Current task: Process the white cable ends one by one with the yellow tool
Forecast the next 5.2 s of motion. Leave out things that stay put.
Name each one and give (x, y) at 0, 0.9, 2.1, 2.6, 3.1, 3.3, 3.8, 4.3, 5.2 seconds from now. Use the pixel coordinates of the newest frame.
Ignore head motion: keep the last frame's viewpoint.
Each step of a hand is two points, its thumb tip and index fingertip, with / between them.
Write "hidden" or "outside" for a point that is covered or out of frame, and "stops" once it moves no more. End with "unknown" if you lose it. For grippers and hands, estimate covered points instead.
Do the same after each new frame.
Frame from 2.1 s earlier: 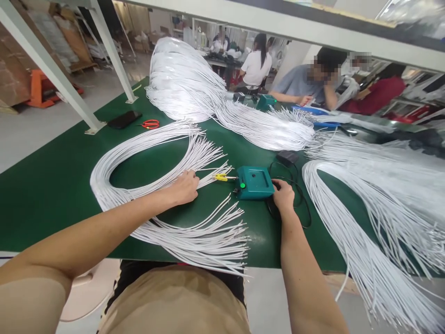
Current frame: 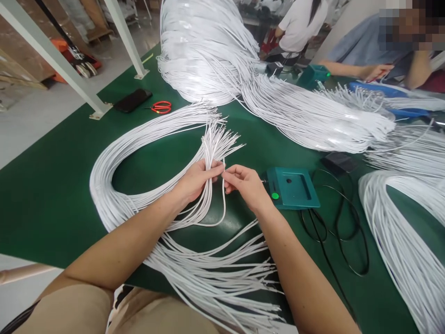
handful of white cables: (207, 184) (210, 182) (212, 180) (212, 180) (211, 184) (213, 184) (217, 184) (218, 184) (212, 182)
single white cable: (225, 197) (223, 198) (223, 198) (222, 197) (223, 198) (226, 199) (227, 201) (227, 203) (202, 235)
left hand: (227, 167)/(220, 168) (229, 179)/(221, 174) (230, 177)/(224, 177) (229, 176)/(226, 167) (229, 176)/(230, 168) (230, 178)/(230, 169) (233, 183)/(232, 173) (233, 186)/(232, 176) (229, 175)/(229, 173)
right hand: (221, 171)/(225, 177) (228, 168)/(228, 171) (234, 163)/(236, 177) (232, 166)/(230, 170) (231, 172)/(228, 178) (237, 174)/(235, 174) (251, 183)/(247, 181) (258, 174)/(258, 167) (205, 233)/(213, 242)

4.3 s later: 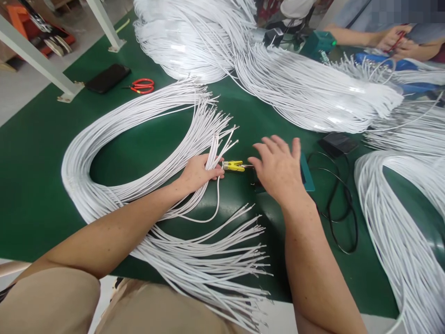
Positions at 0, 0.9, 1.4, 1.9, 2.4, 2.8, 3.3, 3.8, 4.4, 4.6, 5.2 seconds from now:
single white cable: (218, 189) (191, 224) hidden hidden hidden hidden hidden hidden hidden hidden hidden
single white cable: hidden hidden (219, 181) (222, 189) (216, 191) stops
left hand: (225, 172)/(224, 161) (219, 160)/(219, 158) (228, 171)/(224, 172) (229, 174)/(224, 170) (228, 172)/(220, 170) (227, 172)/(220, 173) (226, 174)/(220, 171) (227, 173)/(230, 153) (226, 171)/(225, 160) (228, 173)/(227, 161) (229, 178)/(228, 164)
right hand: (251, 158)/(252, 150) (195, 221)/(202, 230) (231, 162)/(232, 172) (227, 164)/(229, 170) (232, 164)/(228, 167) (232, 162)/(231, 173) (236, 157)/(232, 175) (234, 161)/(230, 167) (239, 160)/(231, 164) (242, 154)/(226, 162) (228, 165)/(228, 172)

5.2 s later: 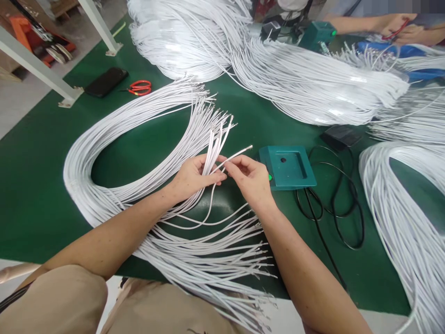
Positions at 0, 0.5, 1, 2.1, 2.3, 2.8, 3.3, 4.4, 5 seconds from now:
handful of white cables: (207, 171) (199, 169) (203, 170) (203, 168) (203, 168) (203, 166) (204, 167) (206, 167) (203, 162)
single white cable: (213, 191) (210, 191) (213, 192) (213, 191) (212, 191) (214, 189) (214, 190) (215, 190) (198, 221)
left hand: (227, 176)/(226, 162) (224, 169)/(224, 157) (226, 173)/(224, 159) (224, 170)/(222, 157) (225, 171)/(222, 156) (224, 169)/(222, 155) (223, 169)/(222, 157) (224, 171)/(220, 159) (216, 159)/(218, 158)
right hand: (225, 162)/(226, 169) (231, 168)/(230, 172) (225, 162)/(225, 170) (243, 162)/(236, 164) (236, 158)/(227, 160) (233, 160)/(228, 162) (237, 161)/(232, 163) (260, 154)/(266, 140) (205, 214)/(208, 220)

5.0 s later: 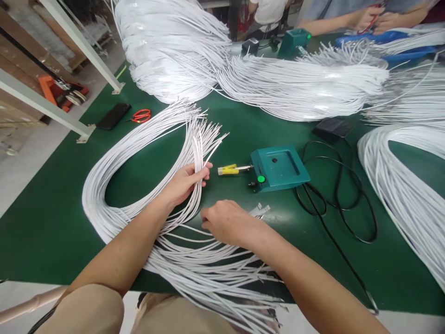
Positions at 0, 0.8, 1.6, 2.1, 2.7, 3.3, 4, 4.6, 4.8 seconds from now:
handful of white cables: (198, 173) (204, 178) (203, 181) (200, 179) (199, 177) (205, 177) (201, 175) (206, 182) (202, 180)
single white cable: hidden hidden hidden hidden hidden hidden hidden (223, 175) (218, 190)
left hand: (209, 168)/(212, 167) (219, 181)/(217, 175) (220, 183)/(210, 182) (216, 177)/(215, 162) (214, 172)/(213, 164) (218, 175)/(216, 166) (215, 174)/(213, 165) (221, 188)/(213, 182) (220, 181)/(208, 180)
right hand: (206, 222)/(209, 227) (212, 171)/(215, 172) (216, 163)/(221, 179) (216, 166)/(215, 172) (226, 168)/(223, 164) (240, 166)/(234, 170) (224, 174)/(220, 168) (223, 161)/(226, 166) (210, 170)/(217, 178)

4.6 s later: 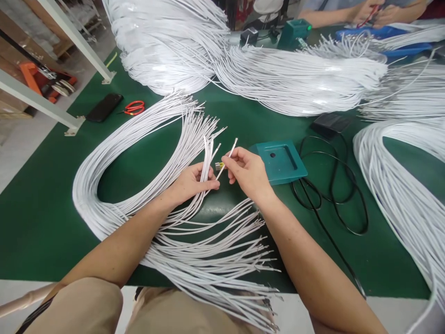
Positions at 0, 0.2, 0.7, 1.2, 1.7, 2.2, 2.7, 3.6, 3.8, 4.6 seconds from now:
handful of white cables: (204, 177) (201, 175) (198, 173) (196, 174) (196, 174) (199, 173) (199, 171) (202, 172) (197, 171) (203, 178)
single white cable: (222, 170) (217, 185) (214, 189) (206, 192) (207, 193) (208, 192) (211, 190) (214, 192) (211, 190) hidden
left hand: (220, 183)/(211, 177) (219, 176)/(206, 174) (217, 173)/(205, 173) (214, 171)/(202, 173) (215, 171)/(202, 174) (214, 171)/(217, 159) (212, 169)/(212, 159) (216, 171)/(214, 162) (213, 169)/(210, 160) (222, 185)/(211, 178)
right hand: (222, 155)/(225, 160) (209, 164)/(216, 173) (210, 163)/(212, 168) (216, 156)/(213, 166) (216, 157)/(216, 170) (212, 164)/(214, 168) (234, 163)/(232, 162) (250, 153)/(253, 140) (239, 158)/(237, 146) (221, 159)/(223, 161)

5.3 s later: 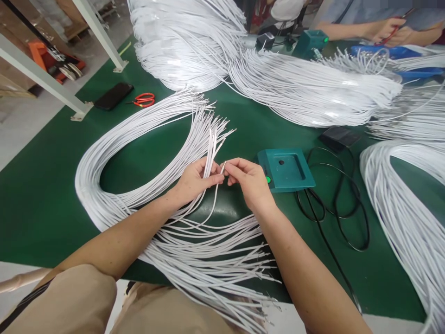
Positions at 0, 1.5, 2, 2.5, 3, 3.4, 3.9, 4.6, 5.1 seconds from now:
single white cable: hidden hidden hidden hidden hidden hidden (224, 166) (217, 188) (220, 194)
left hand: (225, 177)/(215, 174) (224, 176)/(227, 160) (221, 174)/(223, 163) (223, 175)/(221, 161) (223, 176)/(222, 163) (220, 174)/(218, 164) (225, 177)/(226, 169) (229, 176)/(215, 174) (230, 179)/(215, 177)
right hand: (225, 164)/(224, 169) (225, 163)/(223, 170) (231, 168)/(228, 167) (246, 167)/(240, 169) (258, 158)/(262, 143) (206, 197)/(208, 197) (234, 160)/(233, 158) (229, 162)/(227, 165) (238, 152)/(230, 168)

